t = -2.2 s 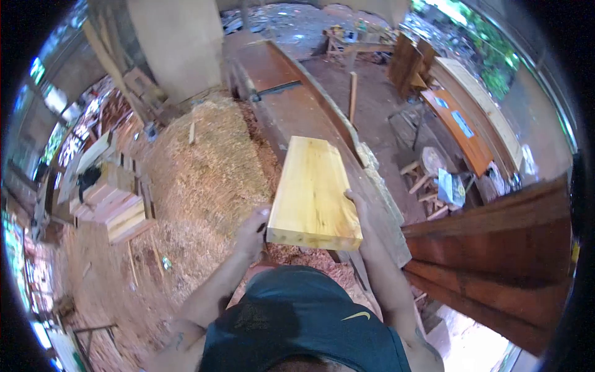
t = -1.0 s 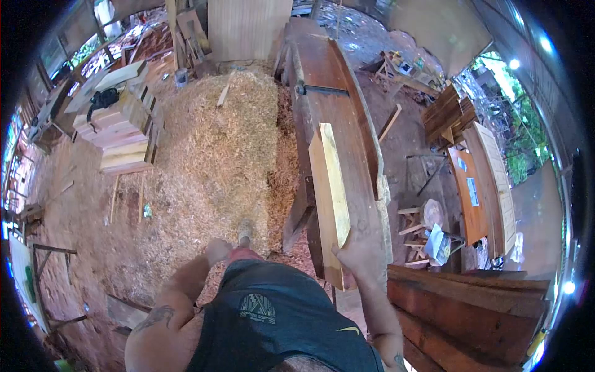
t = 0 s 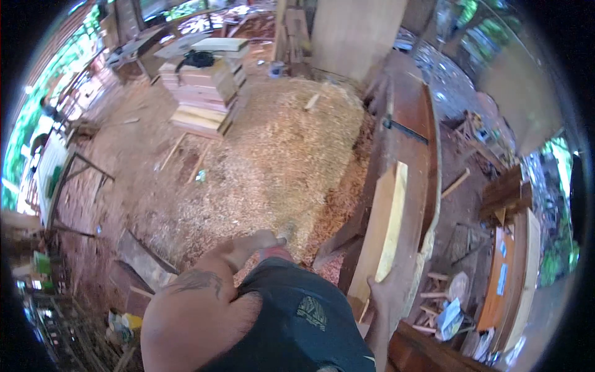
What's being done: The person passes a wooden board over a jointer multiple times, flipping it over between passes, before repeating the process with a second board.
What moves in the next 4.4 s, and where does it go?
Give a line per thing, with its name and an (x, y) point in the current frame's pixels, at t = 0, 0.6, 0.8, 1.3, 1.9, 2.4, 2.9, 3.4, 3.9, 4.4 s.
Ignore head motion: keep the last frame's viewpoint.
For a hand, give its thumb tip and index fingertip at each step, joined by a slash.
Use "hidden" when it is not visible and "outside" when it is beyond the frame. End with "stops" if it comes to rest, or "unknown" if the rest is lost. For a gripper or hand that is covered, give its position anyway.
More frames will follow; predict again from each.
pale yellow wooden board: (381, 237) (379, 234) (380, 231) (364, 211) (245, 179) (215, 152) (179, 149) (185, 157) (195, 146) (195, 146)
left hand: (277, 244)/(271, 242) (255, 242)/(251, 242) (242, 245)/(238, 245) (187, 236)/(186, 242) (147, 240)/(150, 247) (148, 196)/(151, 202) (186, 153)/(186, 158) (185, 150)/(185, 152) (186, 151)/(187, 156) (167, 196)/(171, 200)
right hand: (371, 278)/(394, 264) (369, 264)/(394, 247) (368, 267)/(396, 243) (351, 251)/(357, 244) (242, 192)/(249, 190) (204, 147)/(208, 140) (174, 142)/(177, 136) (186, 147)/(188, 143) (198, 158)/(201, 158) (189, 159)/(191, 158)

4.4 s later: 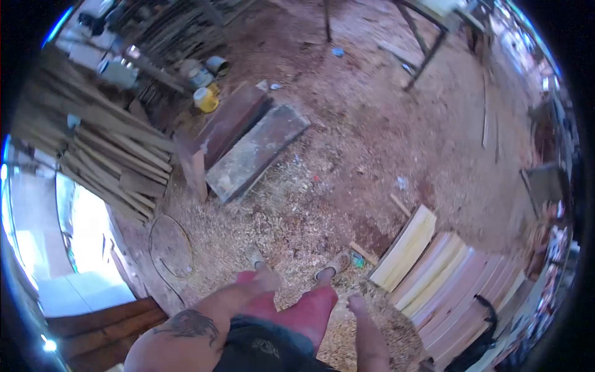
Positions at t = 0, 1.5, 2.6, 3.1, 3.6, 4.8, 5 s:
dark brown wooden board: (192, 167) (199, 144) (171, 335) outside (174, 365) stops
left hand: (279, 284)/(276, 283) (215, 322)/(223, 327) (267, 346)/(275, 340) outside/(266, 368) outside outside outside
right hand: (345, 301)/(347, 300) (179, 155)/(192, 141) (150, 347)/(142, 340) (128, 371)/(132, 369) (137, 350)/(144, 349) (140, 341)/(141, 335) (140, 341)/(142, 335)

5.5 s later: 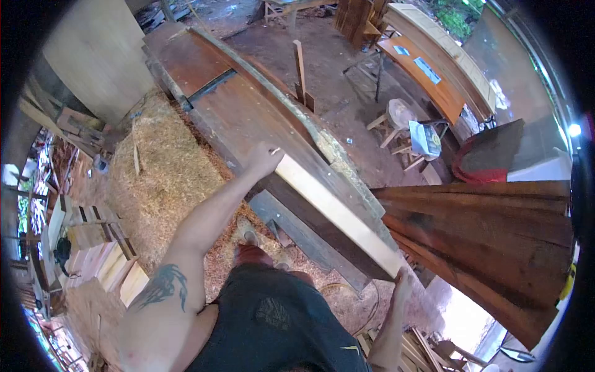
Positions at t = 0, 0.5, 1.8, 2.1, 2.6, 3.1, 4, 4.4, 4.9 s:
dark brown wooden board: (333, 219) (342, 213) (310, 170) (303, 169) (285, 148) (269, 131) (252, 118) (245, 109) (242, 107)
left hand: (282, 152)/(276, 152) (307, 140)/(297, 135) (304, 151)/(287, 135) (304, 149)/(285, 134) (282, 125)/(264, 111) (268, 112)/(251, 101) (252, 96)/(237, 87) (246, 91)/(232, 83) (244, 89)/(230, 81)
right hand: (404, 270)/(401, 272) (405, 247)/(403, 247) (350, 228)/(353, 235) (346, 233)/(347, 242) (326, 204)/(330, 217) (302, 188)/(302, 175) (274, 166)/(275, 147) (266, 157)/(268, 139) (262, 152)/(263, 135)

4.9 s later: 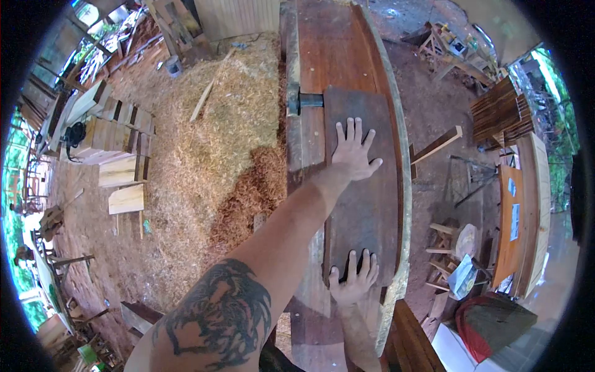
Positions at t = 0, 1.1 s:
dark brown wooden board: (360, 188) (360, 147)
left hand: (380, 160)/(371, 130) (375, 115)/(365, 90)
right hand: (337, 268)/(354, 251) (341, 217)/(356, 199)

